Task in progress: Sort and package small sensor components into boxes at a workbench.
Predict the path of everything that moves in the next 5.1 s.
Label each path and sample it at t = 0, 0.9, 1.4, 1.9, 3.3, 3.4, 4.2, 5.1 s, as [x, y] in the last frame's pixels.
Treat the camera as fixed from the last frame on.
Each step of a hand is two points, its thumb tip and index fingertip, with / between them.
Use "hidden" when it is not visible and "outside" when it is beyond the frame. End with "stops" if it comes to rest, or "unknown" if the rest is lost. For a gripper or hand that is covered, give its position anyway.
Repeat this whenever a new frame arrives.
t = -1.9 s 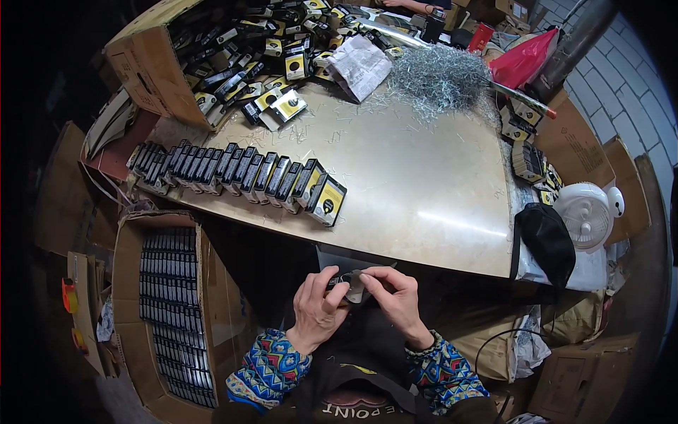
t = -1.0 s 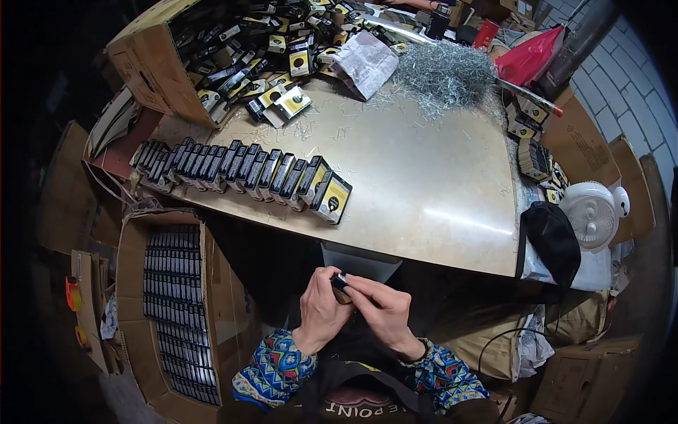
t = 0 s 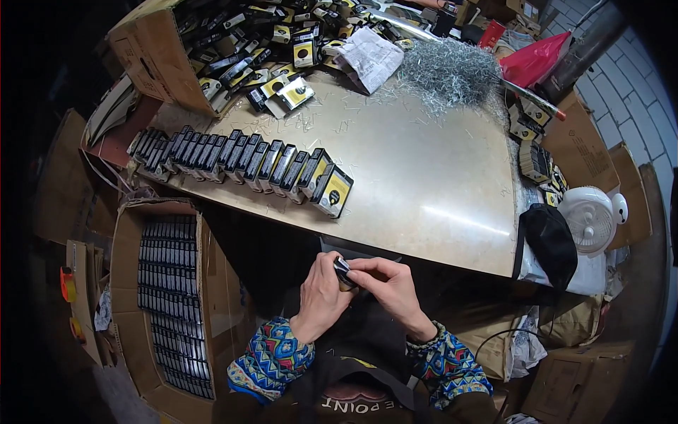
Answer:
small black and yellow box: [343, 272] [342, 273] [343, 269] [352, 208] [356, 188] [341, 185] [360, 156] hidden
long row of small boxes: [266, 166] [266, 166] [266, 166] [266, 166] [254, 161] [252, 159] [262, 150] [185, 340]
left hand: [355, 284]/[337, 257] [355, 281]/[335, 259] [357, 278]/[336, 249] [351, 234]/[334, 207] [226, 145]/[198, 129] [226, 143]/[194, 128] [208, 127]/[192, 137] [156, 322]/[154, 333]
right hand: [353, 273]/[348, 263] [349, 272]/[351, 266] [350, 278]/[347, 262] [389, 175]/[375, 164] [370, 175]/[370, 190] [345, 181]/[350, 198] [341, 174]/[360, 150] [222, 345]/[225, 341]

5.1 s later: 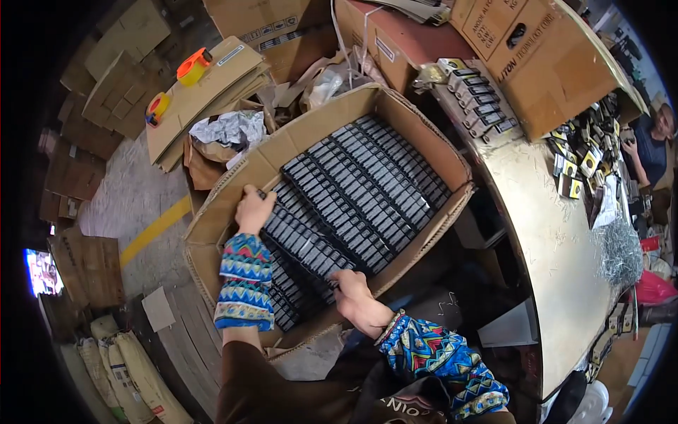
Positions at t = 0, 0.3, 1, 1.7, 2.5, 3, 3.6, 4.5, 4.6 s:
long row of small boxes: [303, 243] [313, 229] [333, 237] stops
few small black and yellow boxes: [496, 128] [496, 128] [505, 133] [343, 291] hidden hidden hidden hidden hidden
left hand: [273, 191]/[253, 192] [317, 225]/[301, 195] [342, 276]/[348, 246] [337, 265]/[345, 248] [323, 280]/[339, 267] [436, 344]/[455, 328] [496, 279]/[492, 276] [564, 208]/[580, 187] [561, 189]/[577, 165]
right hand: [330, 280]/[332, 276] [341, 265]/[342, 263] [524, 144]/[519, 109] [359, 288]/[349, 283] [419, 356]/[419, 346] [460, 345]/[469, 344] [447, 321]/[436, 319] [586, 257]/[578, 261] [576, 229]/[574, 228]

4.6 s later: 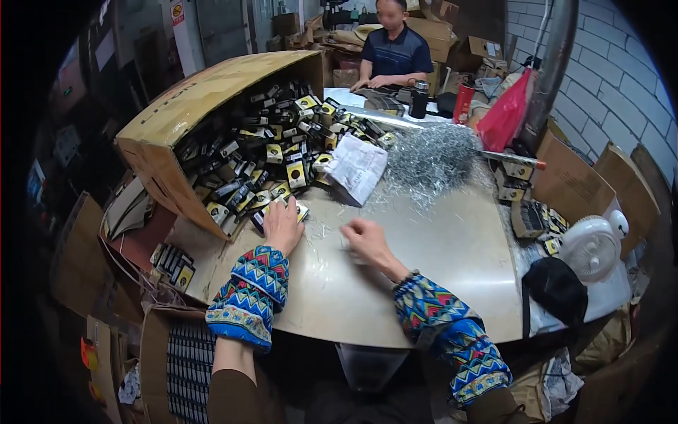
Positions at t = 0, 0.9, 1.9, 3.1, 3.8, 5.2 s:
small black and yellow box: [298, 211] [321, 254] [362, 406] [362, 378] [359, 375] [360, 373]
handful of metal clips: hidden [382, 259] [351, 361] [366, 369] hidden hidden
left hand: [301, 222]/[290, 192] [318, 274]/[311, 253] [360, 393]/[359, 388] [369, 388]/[350, 356] [374, 378]/[352, 351] [371, 375]/[356, 357]
right hand: [340, 230]/[346, 227] [370, 285]/[371, 259] [353, 362]/[355, 335] [384, 366]/[381, 359] [368, 378]/[364, 361] [371, 370]/[369, 358]

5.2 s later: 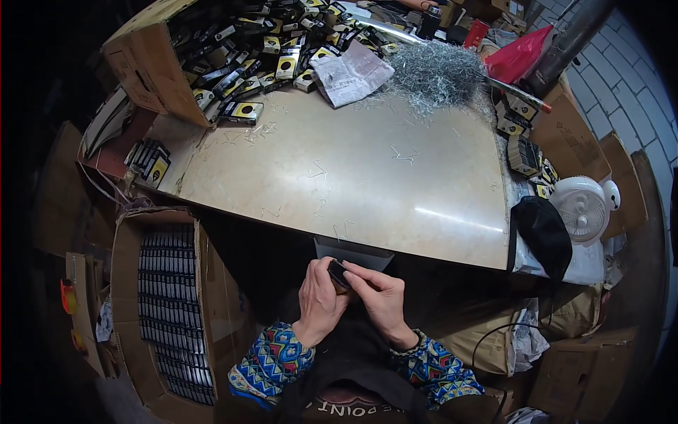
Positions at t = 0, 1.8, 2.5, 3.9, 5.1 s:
small black and yellow box: [338, 275] [167, 159] stops
small black and yellow box: [245, 111] [261, 132] [293, 169] [335, 317] [330, 291]
handful of metal clips: hidden [471, 120] [407, 153] [337, 296] [332, 289]
left hand: [347, 284]/[333, 259] [249, 156]/[248, 132] [282, 177]/[284, 167] [334, 310]/[333, 299] [343, 304]/[325, 265]
right hand: [348, 276]/[347, 261] [457, 124]/[466, 115] [397, 163]/[406, 148] [374, 274]/[361, 259] [341, 294]/[341, 284]

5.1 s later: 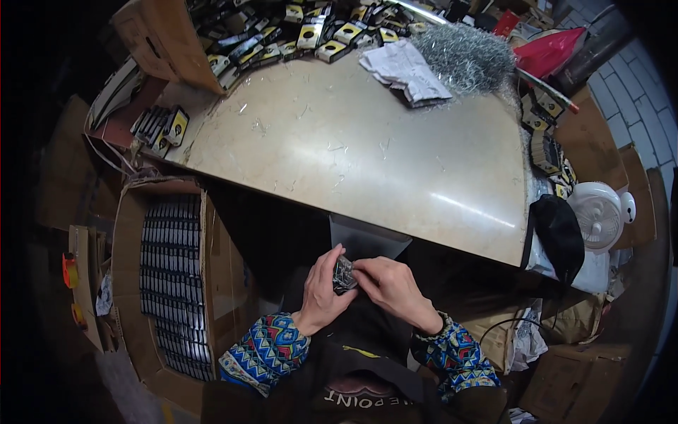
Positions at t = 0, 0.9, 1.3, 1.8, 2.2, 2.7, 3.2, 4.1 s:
small black and yellow box: [343, 276] [373, 234] [381, 216] [383, 215] [376, 210] [351, 209] [364, 226] [368, 225]
handful of metal clips: [343, 271] [376, 228] [390, 207] [377, 205] [367, 204] [354, 202] hidden hidden
left hand: [352, 287]/[338, 246] [384, 248]/[371, 192] [388, 239]/[369, 184] [387, 234]/[370, 191] [391, 230]/[364, 189] [368, 229]/[339, 182] [375, 242]/[352, 192] [378, 241]/[354, 188]
right hand: [353, 278]/[353, 267] [393, 218]/[393, 208] [412, 201]/[410, 196] [396, 207]/[398, 204] [399, 208]/[398, 202] [397, 200]/[395, 189] [376, 224]/[377, 208] [376, 221]/[379, 192]

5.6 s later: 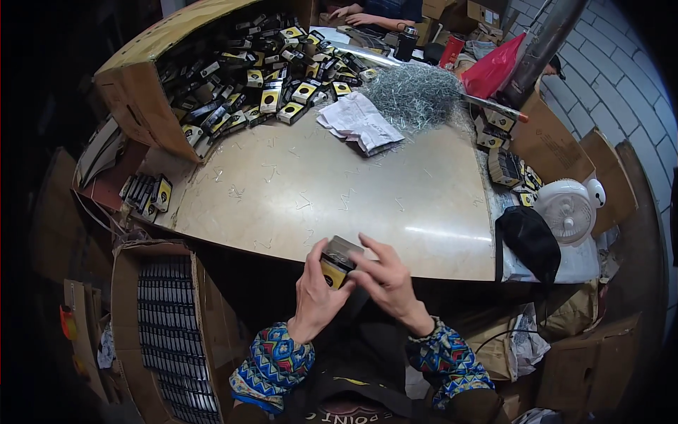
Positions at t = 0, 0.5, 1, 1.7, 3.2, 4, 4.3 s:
small black and yellow box: [337, 265] [335, 277] [334, 275] [167, 186] [175, 178] stops
crumpled white paper: [359, 123] [359, 123] [359, 123] [359, 123] [288, 89] [362, 127] [362, 149]
tangled heap of metal clips: [413, 99] [413, 99] [413, 99] [413, 99] [393, 84] [425, 121] [427, 133]
long red-handled metal tool: [496, 108] [496, 108] [496, 108] [496, 108] [492, 88] [499, 139] [498, 138]
left hand: [351, 275]/[326, 244] [346, 283]/[327, 255] [345, 282]/[328, 258] [201, 184]/[192, 167] [272, 86]/[277, 87] [373, 162]/[373, 134] [349, 168]/[383, 134]
right hand: [356, 271]/[354, 256] [343, 272]/[343, 260] [345, 281]/[342, 270] [372, 201]/[371, 187] [545, 70]/[531, 86] [511, 97]/[520, 115] [509, 97]/[518, 115]

